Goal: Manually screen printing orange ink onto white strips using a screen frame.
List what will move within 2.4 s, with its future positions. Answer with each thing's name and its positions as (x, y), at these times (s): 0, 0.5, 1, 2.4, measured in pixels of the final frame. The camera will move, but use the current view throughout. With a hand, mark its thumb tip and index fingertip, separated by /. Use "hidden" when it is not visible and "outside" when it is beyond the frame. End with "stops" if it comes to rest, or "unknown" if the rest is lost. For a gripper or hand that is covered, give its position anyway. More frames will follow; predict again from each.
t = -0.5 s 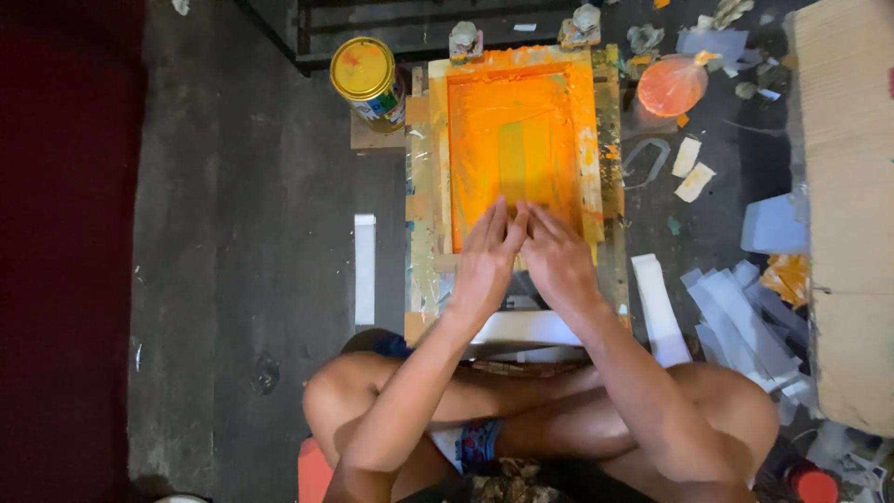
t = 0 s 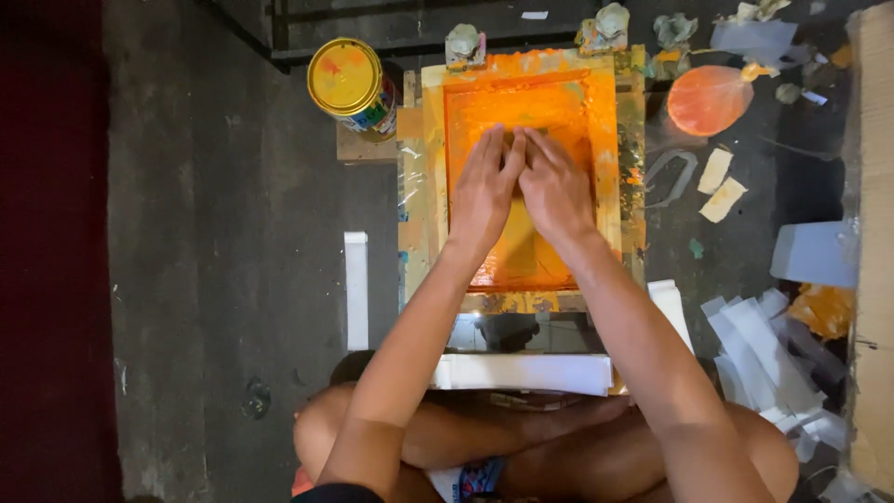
small ink-covered squeegee: (510, 138) (520, 192) (528, 261) (534, 285)
left hand: (507, 162)/(521, 134) (510, 212)/(531, 188) (515, 289)/(536, 258) (526, 309)/(531, 277)
right hand: (521, 161)/(512, 144) (524, 212)/(519, 199) (541, 274)/(525, 259) (553, 313)/(540, 282)

